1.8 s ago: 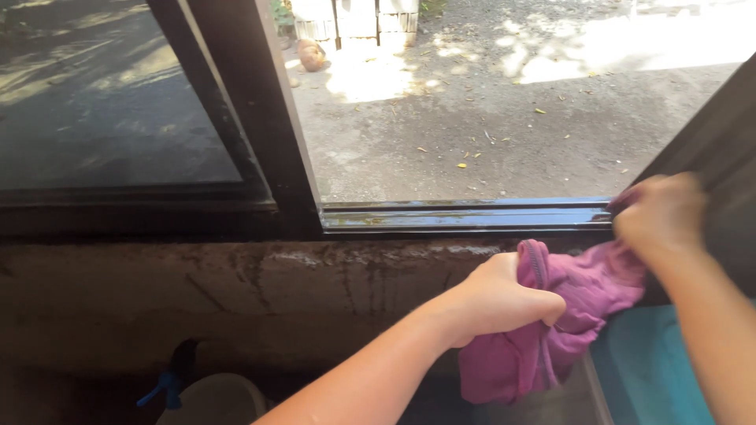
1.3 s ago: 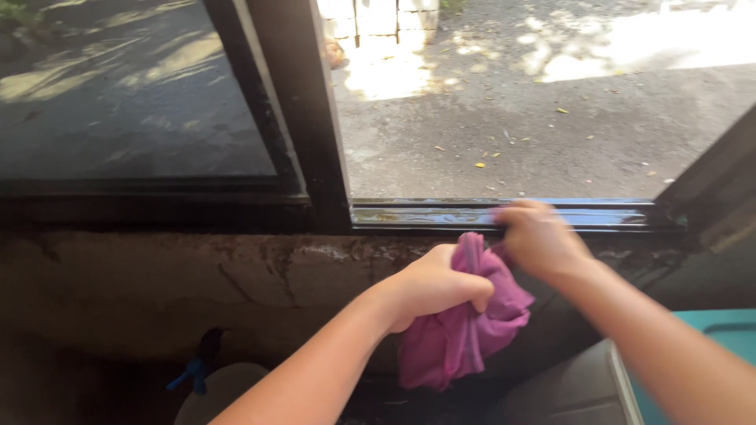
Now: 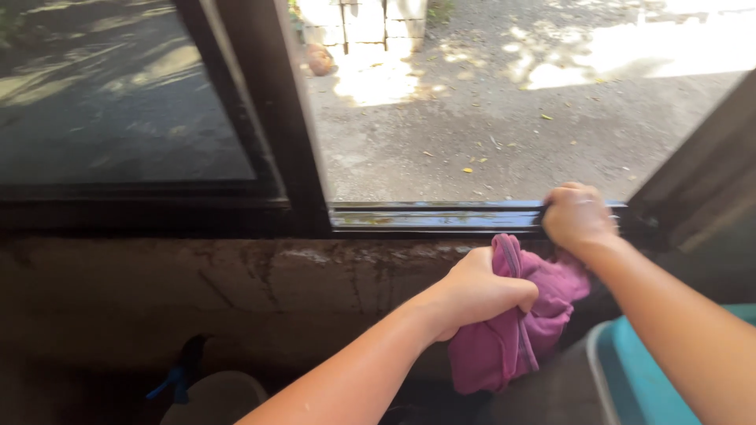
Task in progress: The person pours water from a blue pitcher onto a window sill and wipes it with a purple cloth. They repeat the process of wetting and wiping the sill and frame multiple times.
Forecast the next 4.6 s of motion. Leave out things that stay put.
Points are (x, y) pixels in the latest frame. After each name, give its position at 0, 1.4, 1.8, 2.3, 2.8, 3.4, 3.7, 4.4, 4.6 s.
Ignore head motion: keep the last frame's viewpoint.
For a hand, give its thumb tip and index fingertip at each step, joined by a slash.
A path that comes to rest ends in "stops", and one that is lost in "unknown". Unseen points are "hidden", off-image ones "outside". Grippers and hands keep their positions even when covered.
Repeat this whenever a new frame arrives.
purple cloth: (514, 316) (503, 317) (431, 332) (451, 337) (548, 331) (522, 335) (419, 340) (376, 346) (364, 332)
left hand: (529, 303)/(540, 288) (498, 298)/(521, 280) (430, 315)/(450, 301) (453, 317)/(461, 303) (568, 310)/(557, 293) (538, 315)/(537, 305) (418, 328)/(430, 317) (365, 344)/(376, 322) (346, 328)/(371, 311)
right hand: (559, 211)/(542, 209) (579, 231)/(549, 213) (465, 226)/(434, 210) (467, 228)/(442, 213) (573, 229)/(548, 226) (556, 235)/(531, 224) (436, 224)/(418, 219) (394, 227)/(387, 223) (403, 225)/(387, 209)

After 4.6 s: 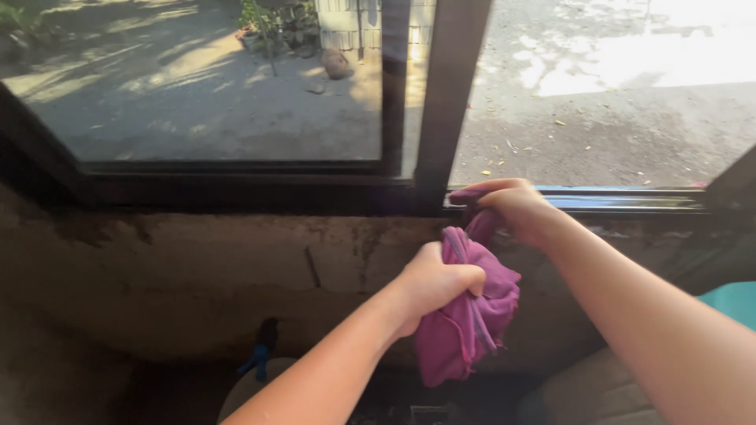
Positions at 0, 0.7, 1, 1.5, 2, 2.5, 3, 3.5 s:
purple cloth: (467, 307) (637, 288) (680, 310) (676, 296) (662, 289) (636, 276) (496, 288) (401, 320)
left hand: (482, 295)/(493, 282) (683, 258)/(650, 243) (712, 274)/(697, 268) (711, 261)/(697, 257) (701, 251)/(682, 246) (686, 236)/(643, 224) (515, 245)/(483, 236) (411, 272)/(375, 264)
right hand: (484, 211)/(464, 197) (682, 208)/(669, 201) outside outside outside (630, 193)/(609, 186) (495, 186)/(501, 162) (424, 157)/(461, 123)

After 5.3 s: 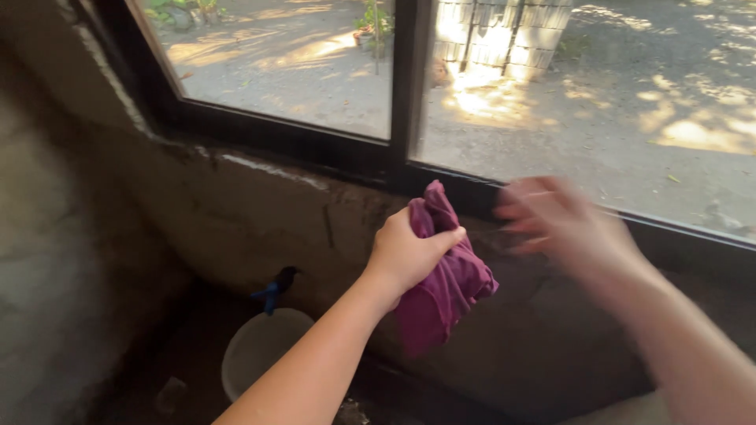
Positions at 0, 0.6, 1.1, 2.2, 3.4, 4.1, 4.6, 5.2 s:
purple cloth: (442, 274) (311, 252) (355, 266) (270, 243) (188, 200) (254, 202) (260, 221) (178, 194)
left hand: (462, 235)/(444, 230) (266, 266)/(252, 246) (261, 268)/(288, 253) (219, 220)/(238, 214) (132, 167)/(134, 161) (203, 170)/(199, 165) (213, 183)/(216, 178) (135, 161)/(145, 160)
right hand: (533, 197)/(526, 189) (433, 158)/(444, 122) (517, 134)/(537, 142) (327, 177)/(334, 179) (230, 138)/(233, 145) (367, 148)/(375, 147) (340, 170)/(348, 175) (207, 111)/(211, 106)

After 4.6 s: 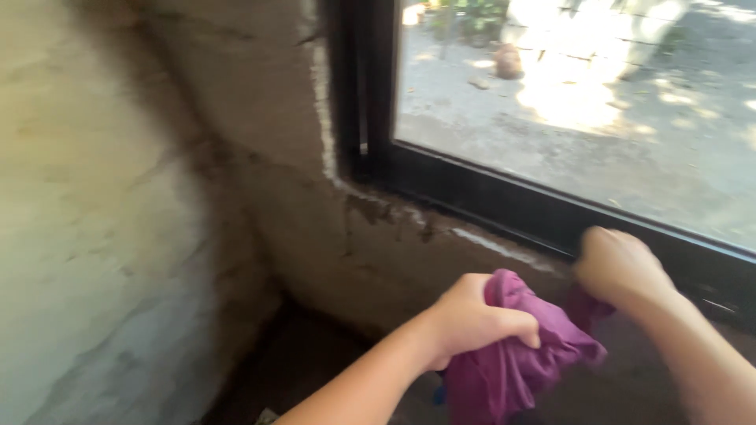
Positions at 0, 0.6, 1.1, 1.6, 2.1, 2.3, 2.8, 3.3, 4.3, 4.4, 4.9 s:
purple cloth: (520, 348) (380, 280) (499, 301) outside (616, 416) (515, 346) (401, 276) (495, 323) (456, 294) (516, 318) outside
left hand: (537, 336)/(531, 321) (379, 264)/(375, 252) (509, 310)/(484, 250) outside/(755, 418) (657, 407)/(659, 389) (534, 327)/(533, 309) (412, 250)/(403, 237) (523, 323)/(518, 287) (487, 287)/(475, 258) (551, 325)/(541, 291) outside
right hand: (595, 269)/(596, 272) (395, 159)/(395, 151) (565, 163)/(558, 169) outside (610, 279)/(589, 270) (494, 227)/(472, 218) (385, 174)/(375, 177) (537, 224)/(526, 223) (470, 155)/(477, 159) (547, 180)/(550, 190) (735, 317)/(723, 314)

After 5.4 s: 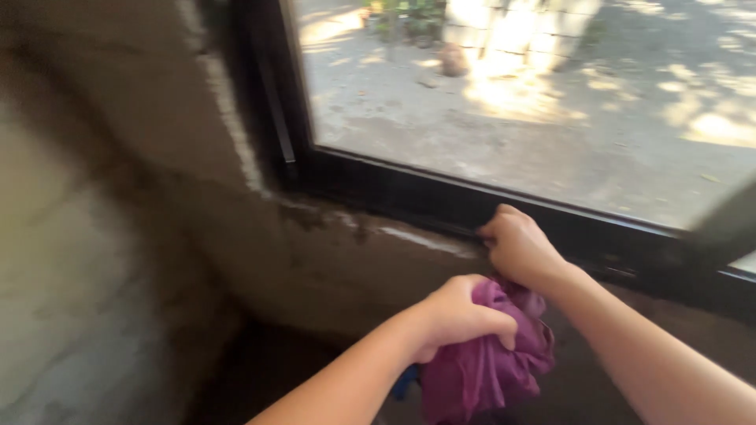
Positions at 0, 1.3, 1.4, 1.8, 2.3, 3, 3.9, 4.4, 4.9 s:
purple cloth: (487, 357) (590, 373) (596, 381) (456, 311) (339, 260) (423, 300) (400, 287) (344, 261) (404, 282)
left hand: (515, 339)/(515, 316) (640, 356)/(630, 334) (647, 364)/(638, 348) (484, 297)/(477, 270) (346, 230)/(338, 219) (435, 274)/(428, 260) (409, 266)/(407, 239) (352, 234)/(346, 216) (419, 257)/(411, 236)
right hand: (496, 245)/(479, 240) (628, 252)/(619, 252) (634, 274)/(622, 273) (469, 203)/(457, 205) (316, 158)/(310, 160) (410, 188)/(395, 184) (394, 184)/(392, 185) (342, 168)/(341, 167) (382, 177)/(376, 179)

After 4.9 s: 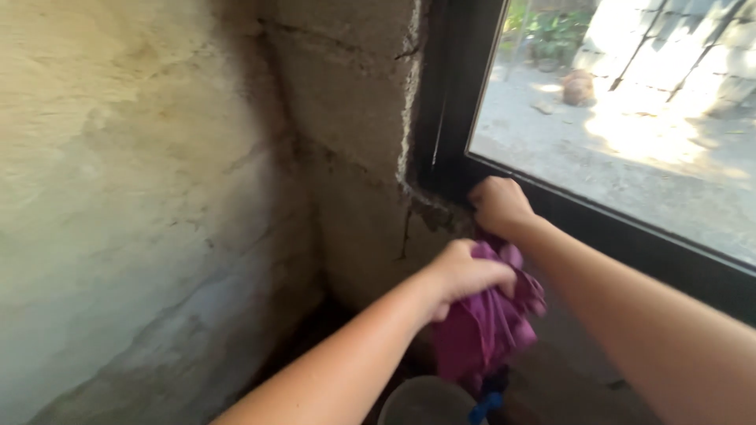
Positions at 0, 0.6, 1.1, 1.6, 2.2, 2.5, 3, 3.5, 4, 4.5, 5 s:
purple cloth: (487, 316) outside outside (553, 387) (418, 282) (410, 291) (419, 289) (568, 389) outside (563, 404) (408, 290)
left hand: (519, 299)/(509, 273) outside outside (611, 395)/(589, 349) (437, 259)/(433, 245) (434, 267)/(432, 250) (443, 268)/(439, 251) (618, 403)/(612, 362) outside (615, 397)/(614, 377) (432, 273)/(432, 254)
right hand: (479, 204)/(471, 205) (624, 310)/(610, 304) outside/(733, 362) (579, 266)/(560, 264) (436, 187)/(427, 190) (428, 188)/(417, 191) (428, 187)/(416, 190) (618, 284)/(586, 279) outside (598, 297)/(577, 282) (424, 198)/(416, 198)

